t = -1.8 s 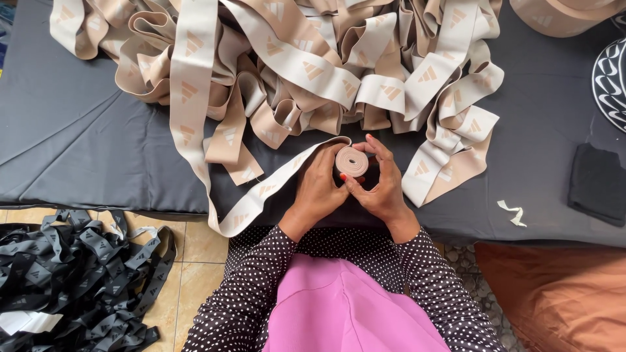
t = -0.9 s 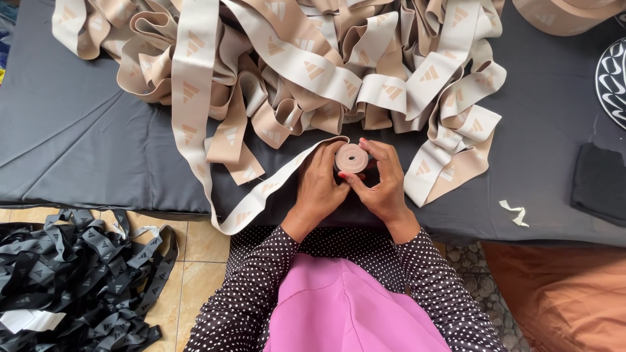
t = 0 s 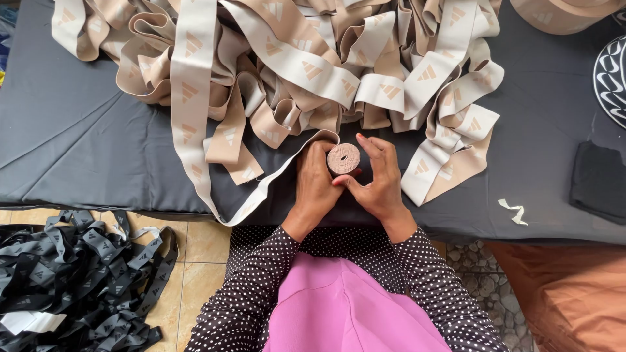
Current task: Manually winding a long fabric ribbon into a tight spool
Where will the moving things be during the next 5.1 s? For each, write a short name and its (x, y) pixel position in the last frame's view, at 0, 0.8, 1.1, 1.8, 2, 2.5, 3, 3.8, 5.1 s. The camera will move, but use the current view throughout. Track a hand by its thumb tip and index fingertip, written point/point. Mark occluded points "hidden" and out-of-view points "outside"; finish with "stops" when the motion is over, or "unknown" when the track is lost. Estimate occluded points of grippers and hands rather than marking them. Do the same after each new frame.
right hand: (332, 179)/(360, 135) (346, 172)/(357, 137) (334, 185)/(343, 141) (346, 173)/(369, 137) (347, 173)/(363, 135) (333, 185)/(365, 136) (342, 172)/(365, 140) (333, 176)/(366, 135) (339, 168)/(372, 132)

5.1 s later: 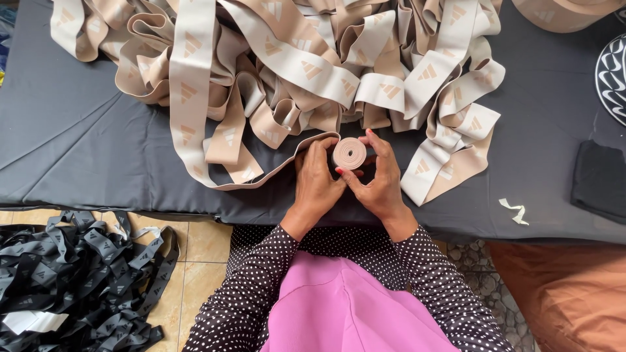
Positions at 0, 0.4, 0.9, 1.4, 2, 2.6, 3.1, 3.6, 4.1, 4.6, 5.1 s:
left hand: (350, 173)/(337, 140) (349, 177)/(340, 141) (348, 179)/(332, 146) (350, 179)/(336, 142) (352, 179)/(337, 146) (354, 177)/(333, 147) (349, 182)/(339, 147) (352, 187)/(334, 148) (348, 179)/(332, 149) stops
right hand: (338, 168)/(370, 132) (346, 172)/(370, 132) (328, 184)/(328, 147) (336, 171)/(363, 135) (336, 181)/(365, 137) (331, 176)/(366, 133) (345, 176)/(361, 138) (337, 186)/(347, 139) (336, 173)/(359, 138) (341, 175)/(362, 135) (334, 171)/(362, 134)

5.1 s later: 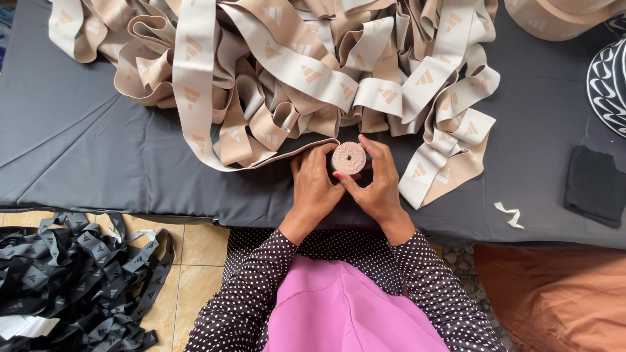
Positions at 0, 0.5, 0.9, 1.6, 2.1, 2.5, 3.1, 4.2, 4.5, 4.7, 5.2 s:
right hand: (333, 173)/(362, 135) (343, 177)/(359, 142) (338, 180)/(348, 142) (341, 171)/(366, 138) (332, 176)/(343, 138) (342, 167)/(368, 137) (351, 173)/(360, 143) (337, 170)/(364, 137) (343, 173)/(363, 141) (345, 174)/(359, 142) (337, 175)/(363, 137)

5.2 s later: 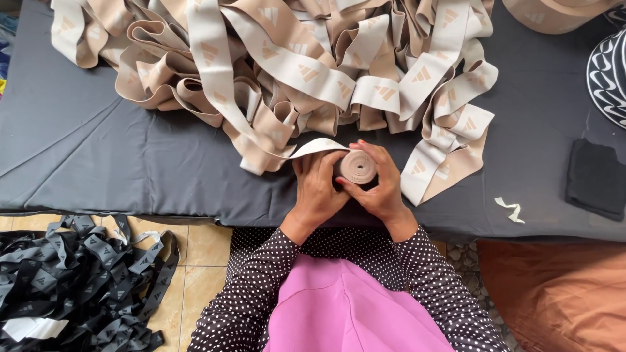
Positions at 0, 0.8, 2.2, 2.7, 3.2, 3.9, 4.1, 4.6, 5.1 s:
beige fabric ribbon spool: (357, 167) (380, 172) (381, 171) (379, 172) (377, 171) (360, 166) stops
left hand: (344, 182)/(344, 153) (315, 164)/(326, 150) outside (94, 313)/(62, 218) outside (341, 198)/(343, 183) (345, 196)/(339, 169) (358, 191)/(342, 156) (357, 195)/(341, 160)
right hand: (337, 178)/(361, 140) (365, 177)/(404, 153) (361, 176)/(392, 152) (359, 176)/(390, 152) (356, 176)/(386, 150) (343, 175)/(360, 142) (339, 179)/(352, 149) (343, 198)/(363, 139) (339, 196)/(349, 149)

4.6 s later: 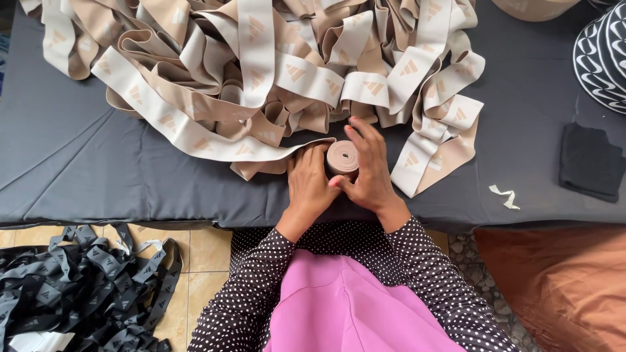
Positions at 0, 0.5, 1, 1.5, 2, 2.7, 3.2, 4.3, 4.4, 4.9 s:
right hand: (329, 186)/(346, 127) (326, 186)/(334, 138) (329, 171)/(355, 131) (342, 168)/(356, 132) (328, 180)/(331, 137) (337, 175)/(354, 138) (323, 180)/(330, 141) (332, 179)/(335, 138) (331, 184)/(357, 126) (327, 175)/(354, 133)

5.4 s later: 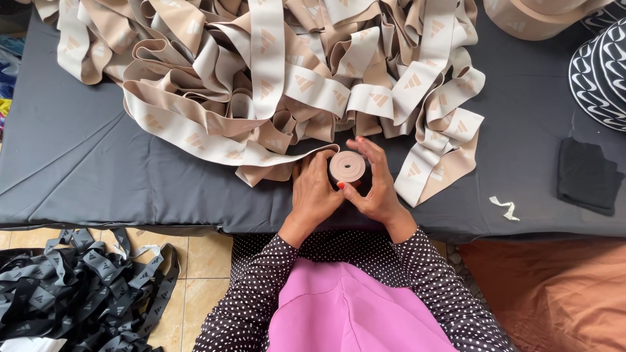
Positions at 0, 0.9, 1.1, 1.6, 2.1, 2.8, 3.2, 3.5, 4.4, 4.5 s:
right hand: (339, 182)/(359, 142) (336, 184)/(355, 143) (340, 185)/(359, 142) (333, 190)/(345, 138) (333, 181)/(367, 138) (336, 191)/(363, 140) (327, 182)/(353, 138) (335, 182)/(353, 143) (330, 188)/(338, 145) (325, 191)/(348, 137)

